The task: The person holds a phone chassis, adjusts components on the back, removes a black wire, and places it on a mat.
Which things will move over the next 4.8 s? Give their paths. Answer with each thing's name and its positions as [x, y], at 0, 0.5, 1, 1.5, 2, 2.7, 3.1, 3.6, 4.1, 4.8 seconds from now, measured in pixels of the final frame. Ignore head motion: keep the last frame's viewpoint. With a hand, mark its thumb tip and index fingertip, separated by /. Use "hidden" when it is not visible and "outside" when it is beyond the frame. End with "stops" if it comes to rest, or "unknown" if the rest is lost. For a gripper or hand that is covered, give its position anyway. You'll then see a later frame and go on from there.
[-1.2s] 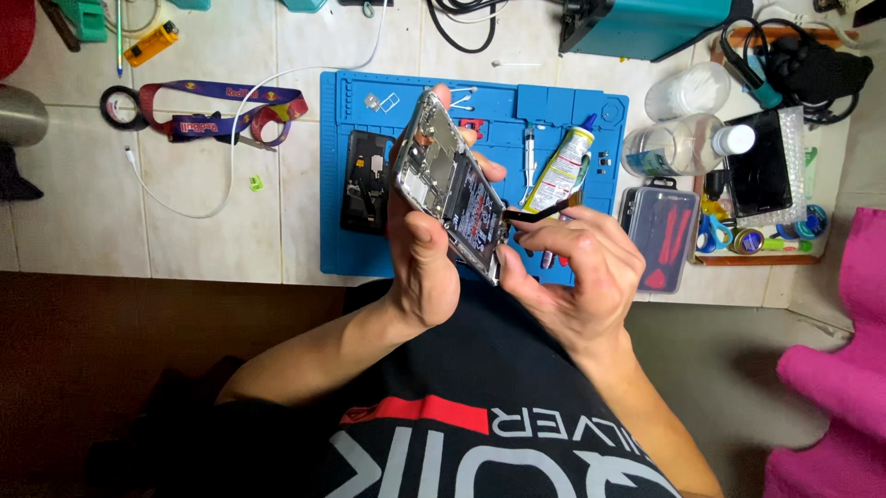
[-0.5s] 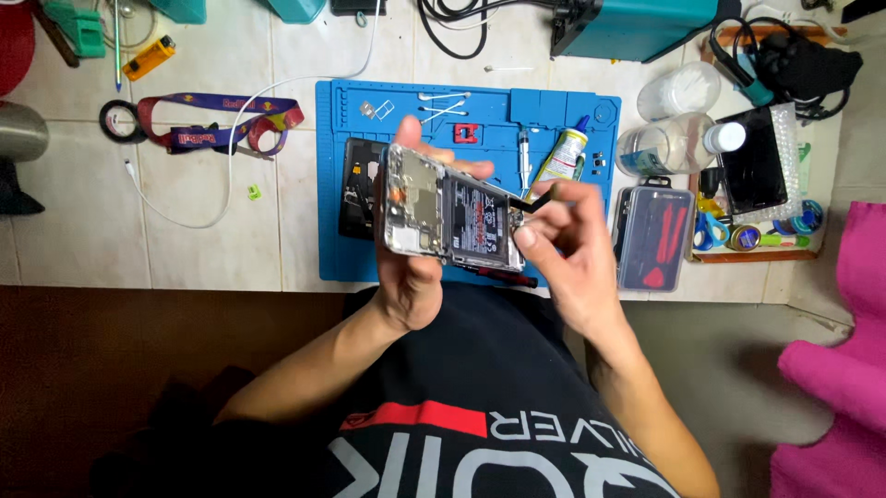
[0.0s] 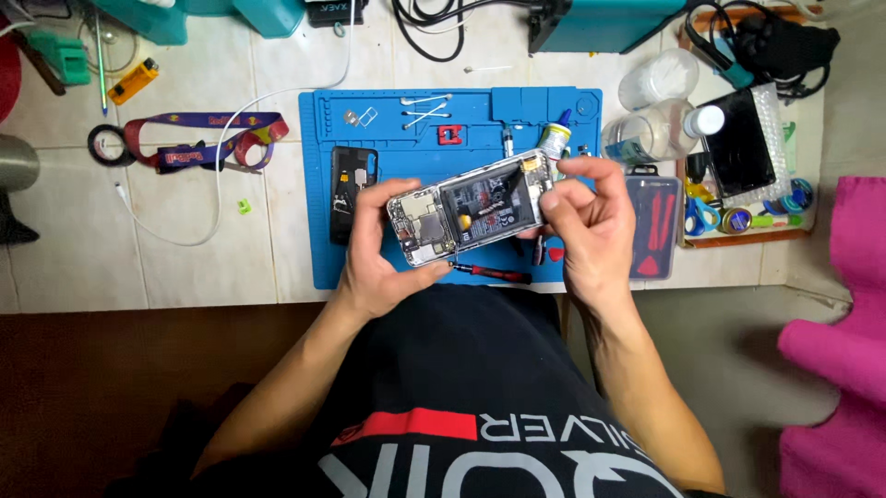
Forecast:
open phone chassis with exposed battery: [468, 209] [475, 222] [501, 215] [490, 227] [491, 245] [492, 260] [494, 258] [498, 256] [499, 258] [490, 232]
left hand: [444, 270]/[402, 180] [441, 246]/[439, 201] [466, 249]/[456, 218] [463, 234]/[460, 235] [457, 252]/[460, 245] [451, 279]/[444, 264] [451, 287]/[445, 262] [454, 282]/[447, 263] [458, 280]/[449, 263] [451, 244]/[451, 235]
right hand: [548, 197]/[567, 167] [529, 186]/[547, 161] [560, 157]/[540, 148] [536, 164]/[511, 149] [560, 173]/[514, 157] [571, 179]/[526, 162] [573, 183]/[530, 167] [582, 189]/[539, 167] [584, 195]/[544, 173] [565, 171]/[533, 146]

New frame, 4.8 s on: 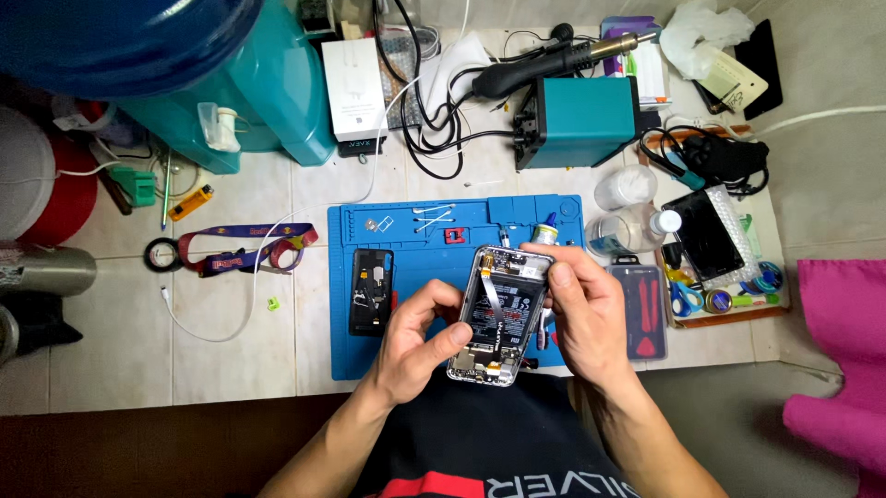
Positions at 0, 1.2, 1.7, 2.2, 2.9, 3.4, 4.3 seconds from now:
open phone chassis with exposed battery: [500, 315] [514, 314] [511, 312] [508, 315] [507, 315] [515, 291] [515, 283]
left hand: [468, 327]/[466, 319] [484, 334]/[481, 322] [480, 335]/[477, 322] [480, 346]/[472, 327] [478, 351]/[474, 326] [468, 317]/[476, 307] [443, 287]/[451, 296]
right hand: [558, 263]/[530, 244] [572, 253]/[542, 234] [565, 250]/[538, 233] [564, 252]/[536, 235] [563, 254]/[535, 238] [581, 244]/[558, 230] [594, 263]/[573, 228]

